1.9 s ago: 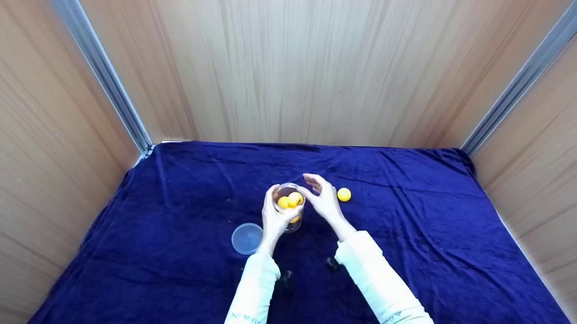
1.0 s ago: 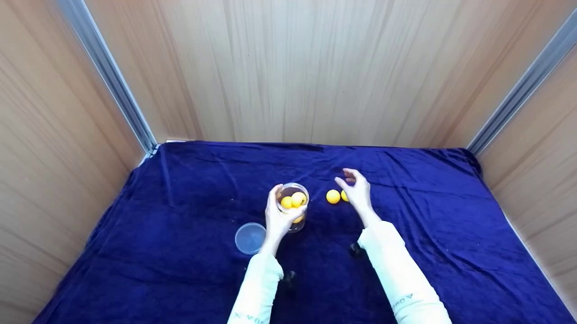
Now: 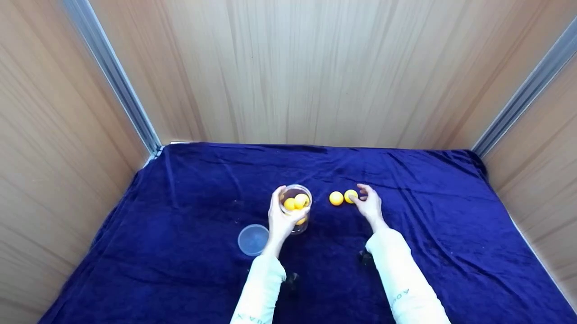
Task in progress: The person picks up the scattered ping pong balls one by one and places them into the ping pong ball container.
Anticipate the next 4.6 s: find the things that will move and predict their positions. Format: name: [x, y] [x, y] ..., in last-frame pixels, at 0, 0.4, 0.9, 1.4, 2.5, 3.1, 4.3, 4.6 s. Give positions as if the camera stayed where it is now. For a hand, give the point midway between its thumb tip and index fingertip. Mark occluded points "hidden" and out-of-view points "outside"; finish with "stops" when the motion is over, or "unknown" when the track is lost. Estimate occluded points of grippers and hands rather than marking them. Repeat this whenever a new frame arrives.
orange ping pong ball: [351, 196] [351, 196] [351, 196] [355, 195] [347, 203] [329, 205] [288, 205] [288, 205]
right hand: [350, 191] [345, 194] [346, 196] [352, 196] [343, 203] [325, 206] [294, 193] [302, 188]

